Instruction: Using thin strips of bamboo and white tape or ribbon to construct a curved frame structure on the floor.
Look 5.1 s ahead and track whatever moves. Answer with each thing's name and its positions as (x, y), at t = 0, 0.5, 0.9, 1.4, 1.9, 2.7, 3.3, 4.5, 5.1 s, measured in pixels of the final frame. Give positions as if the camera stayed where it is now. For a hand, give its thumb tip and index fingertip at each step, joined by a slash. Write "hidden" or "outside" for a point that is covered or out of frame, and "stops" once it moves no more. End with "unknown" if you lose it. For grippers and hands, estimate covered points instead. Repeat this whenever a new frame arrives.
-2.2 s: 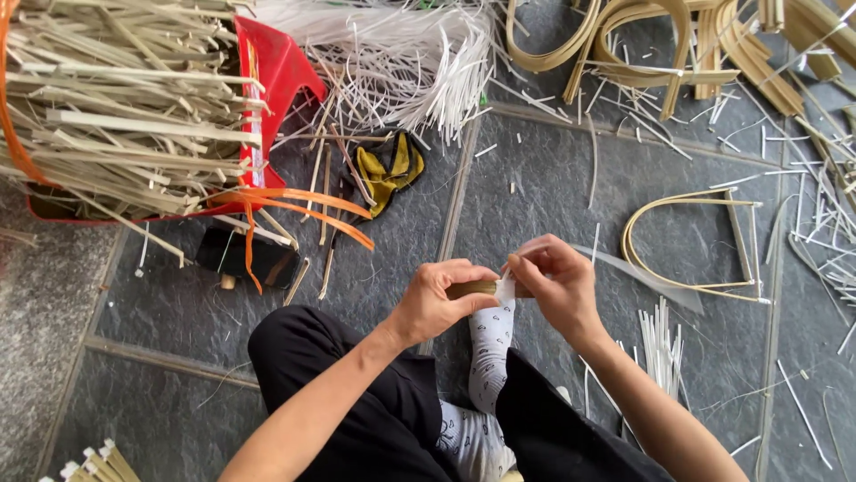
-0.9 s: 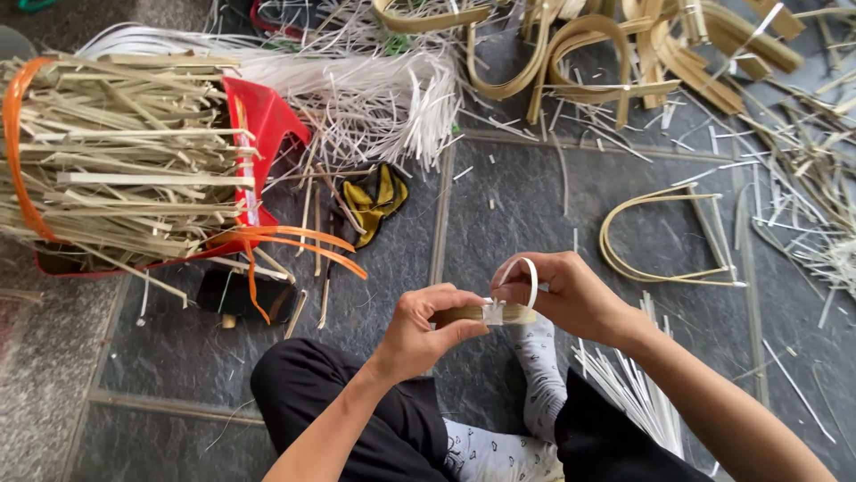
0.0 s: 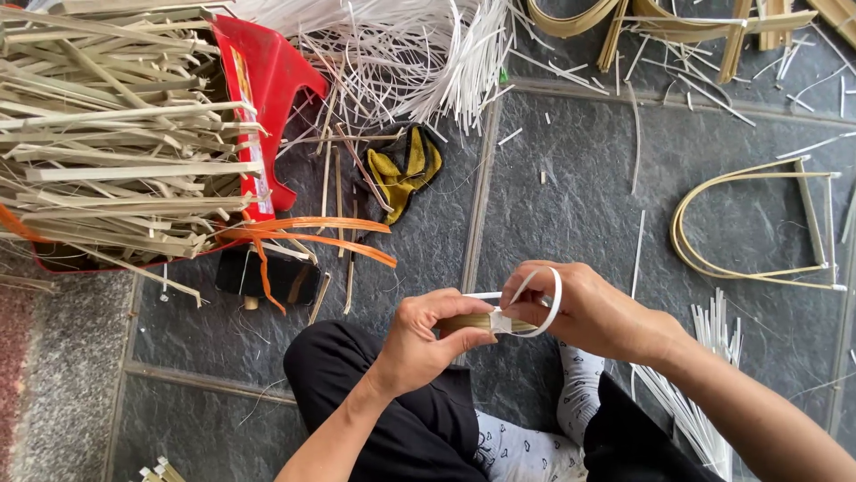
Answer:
U-shaped bamboo frame with white crossbars: (492, 320) (490, 322) (493, 325) (486, 322) (468, 302) (495, 308) (484, 307) (515, 255) (513, 301)
white binding strip: (552, 284) (557, 295) (559, 290) (546, 286) (498, 242) (543, 401) (640, 265) (476, 325) (498, 312)
left hand: (491, 340)/(495, 315) (498, 338)/(500, 314) (499, 344)/(501, 320) (498, 346)/(500, 321) (481, 314)/(480, 290) (483, 330)/(482, 301) (491, 361)/(490, 335) (500, 328)/(518, 353) (469, 317)/(478, 321)
right hand: (511, 316)/(511, 306) (518, 322)/(515, 309) (516, 326)/(512, 316) (517, 330)/(514, 320) (507, 322)/(504, 307) (512, 364)/(511, 356) (540, 308)/(542, 312) (510, 339)/(521, 327) (533, 326)/(524, 313)

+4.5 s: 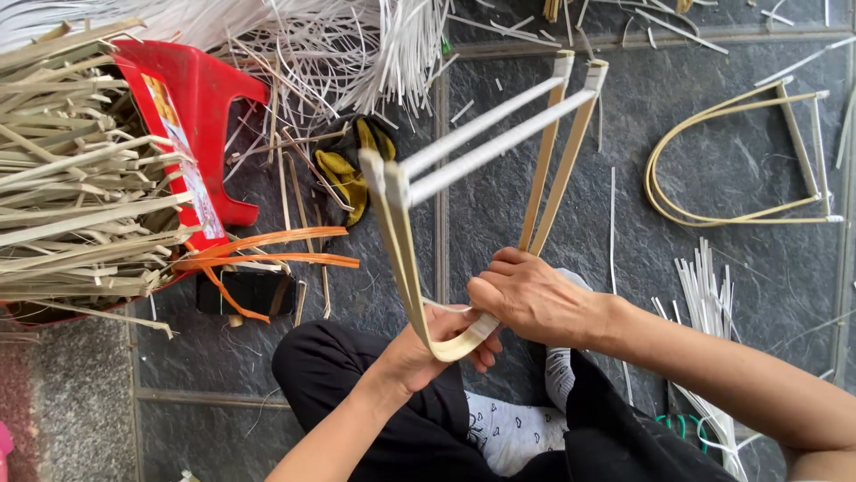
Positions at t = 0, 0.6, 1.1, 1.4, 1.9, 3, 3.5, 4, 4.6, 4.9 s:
U-shaped bamboo frame with white crossbars: (481, 228) (498, 268) (530, 283) (545, 302) (552, 308) (547, 313) (438, 273) (394, 288) (402, 305) (406, 336)
white binding strip: (448, 307) (471, 288) (472, 281) (479, 281) (481, 281) (480, 264) (470, 348) (429, 336) (511, 310) (522, 304)
left hand: (473, 307)/(496, 328) (455, 290)/(465, 292) (460, 285)/(475, 291) (465, 285)/(480, 294) (466, 287)/(481, 289) (453, 283)/(468, 279) (449, 280)/(460, 272) (444, 277)/(467, 270) (475, 281)/(492, 285) (489, 294)/(500, 291)
right hand: (485, 315)/(494, 303) (509, 298)/(499, 285) (491, 283)/(482, 273) (484, 284)/(483, 275) (484, 286)/(482, 275) (466, 319)/(453, 290) (512, 397)/(497, 375) (467, 347)/(452, 338) (539, 299)/(545, 319) (553, 292)/(552, 308)

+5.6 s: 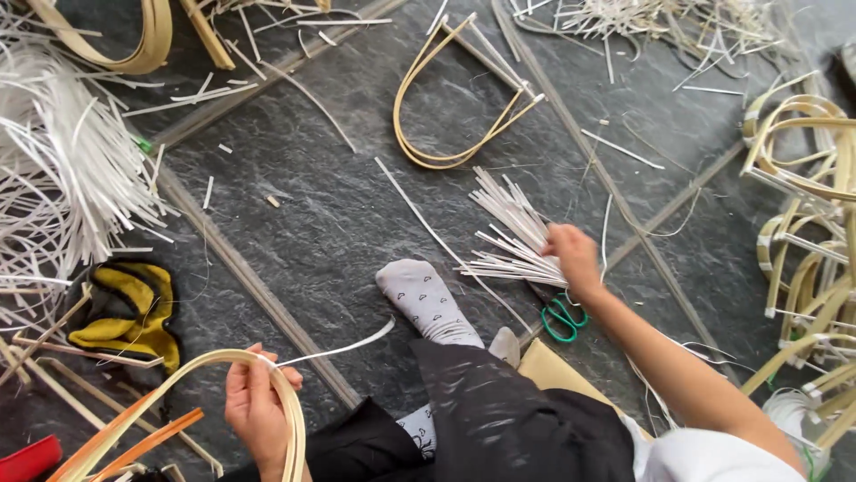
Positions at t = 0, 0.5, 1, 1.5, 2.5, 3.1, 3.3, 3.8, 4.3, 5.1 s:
U-shaped bamboo frame with white crossbars: (201, 415) (216, 406) (275, 476) outside (276, 450) (316, 422) (326, 413) (283, 433) (294, 429) (215, 391)
white binding strip: (341, 348) (355, 333) (327, 321) (279, 332) (195, 306) stops
green-handled scissors: (562, 308) (563, 308) (444, 324) (311, 375) (251, 304) stops
tied bundle of white strips: (528, 241) (335, 358) stops
left hand: (254, 364)/(256, 349) (267, 340)/(270, 322) (255, 362)/(250, 347) (228, 387)/(227, 368) outside/(259, 476) outside/(332, 465) outside/(344, 458) (327, 462)/(338, 441) (341, 454)/(349, 438) (242, 447)/(252, 415)
right hand: (553, 230)/(546, 241) (573, 326)/(577, 307) (441, 336)/(440, 312) (316, 387)/(342, 358) (334, 243)/(313, 234) (361, 379)/(362, 380) (364, 364)/(354, 373) (355, 438)/(335, 423) (358, 420)/(356, 406) (369, 226)/(382, 220)

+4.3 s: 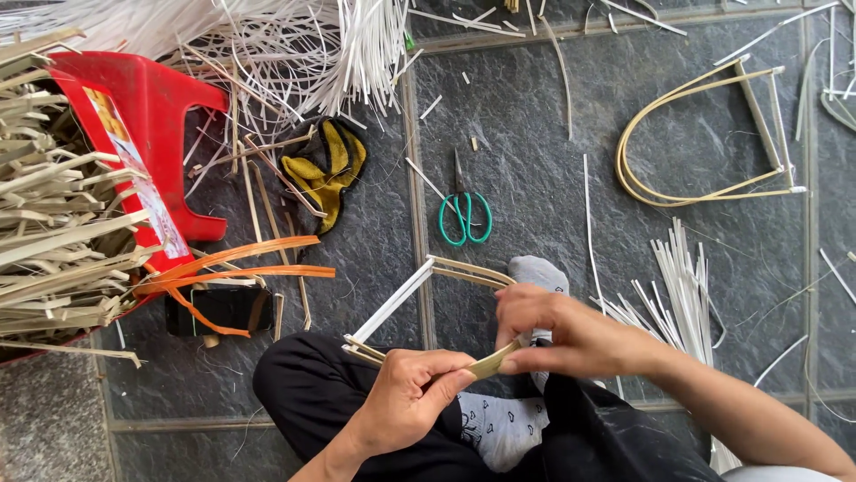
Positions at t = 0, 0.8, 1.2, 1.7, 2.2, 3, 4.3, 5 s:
U-shaped bamboo frame with white crossbars: (448, 328) (418, 256) (395, 243) (389, 245) (396, 247) (427, 254) (457, 232) (411, 229)
long white binding strip: (593, 268) (593, 268) (593, 268) (593, 268) (547, 255) (547, 252) hidden (457, 287)
left hand: (470, 376)/(479, 369) (410, 310)/(428, 293) (384, 310)/(399, 300) (383, 306)/(394, 293) (389, 306)/(401, 293) (425, 312)/(431, 300) (457, 274)/(465, 260) (399, 272)/(409, 263)
right hand: (507, 364)/(507, 352) (568, 214)/(582, 217) (566, 218)/(575, 218) (547, 179)/(553, 180) (544, 147)/(543, 146) (468, 297)/(463, 293) (487, 245)/(489, 233) (476, 278)/(458, 279)

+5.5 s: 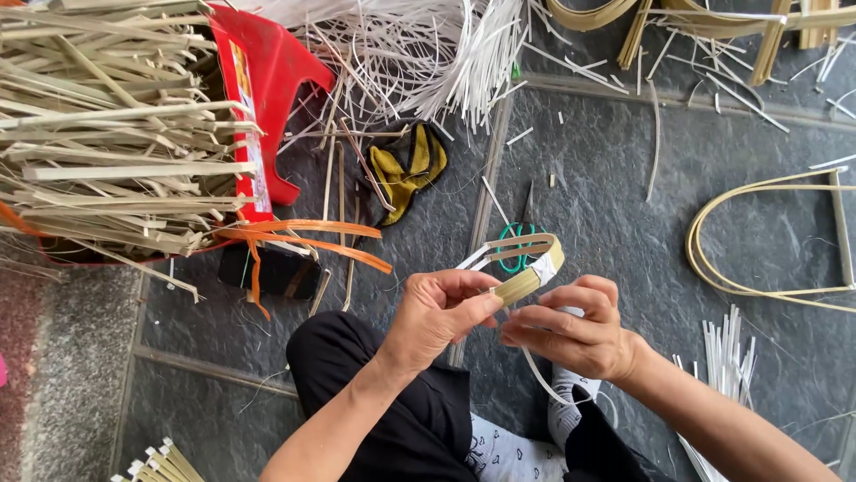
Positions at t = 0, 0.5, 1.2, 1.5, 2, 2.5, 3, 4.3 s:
U-shaped bamboo frame with white crossbars: (519, 268) (501, 283) (502, 311) (507, 307) (513, 293) (500, 300) (502, 306) (505, 307)
long white binding strip: (546, 382) (553, 377) (466, 370) (467, 254) (516, 379) (523, 388) (404, 325) (525, 353)
left hand: (493, 300)/(502, 289) (508, 320)/(515, 312) (539, 373)/(541, 348) (526, 362)/(530, 359) (519, 321)/(527, 320) (524, 341)/(530, 346) (534, 357)/(534, 342) (533, 361)/(537, 359)
right hand: (507, 341)/(504, 331) (531, 370)/(532, 360) (534, 326)/(557, 333) (534, 276)/(557, 279) (529, 356)/(524, 349) (533, 332)/(531, 312) (529, 325)/(542, 325) (554, 321)/(549, 313)

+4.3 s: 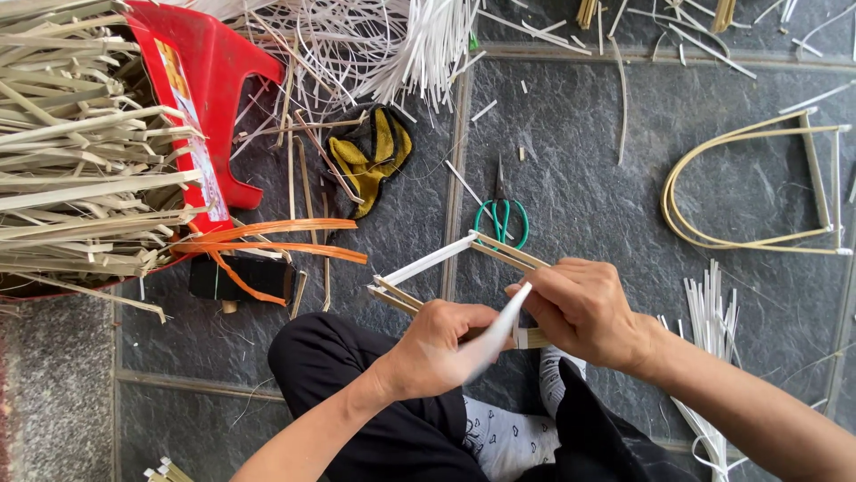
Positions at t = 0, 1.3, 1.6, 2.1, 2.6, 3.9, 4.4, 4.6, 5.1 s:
U-shaped bamboo frame with white crossbars: (475, 291) (477, 294) (476, 279) (471, 281) (479, 304) (464, 245) (516, 245) (541, 245) (591, 259)
long white binding strip: (495, 335) (512, 248) (519, 308) (523, 343) (509, 258) (546, 227) (546, 235) (532, 241) (523, 277)
left hand: (507, 341)/(511, 338) (506, 338)/(511, 338) (505, 305)/(504, 317) (511, 327)/(525, 326) (519, 366)/(524, 349) (462, 276)/(479, 267) (484, 277)/(495, 266) (487, 274)/(497, 263) (493, 270)/(505, 259)
right hand: (525, 298)/(518, 291) (517, 272)/(530, 284) (505, 344)/(506, 339) (515, 310)/(521, 297) (511, 323)/(535, 338) (526, 240)/(516, 237) (574, 209)/(590, 202) (575, 217)/(579, 203) (521, 261)/(520, 251)

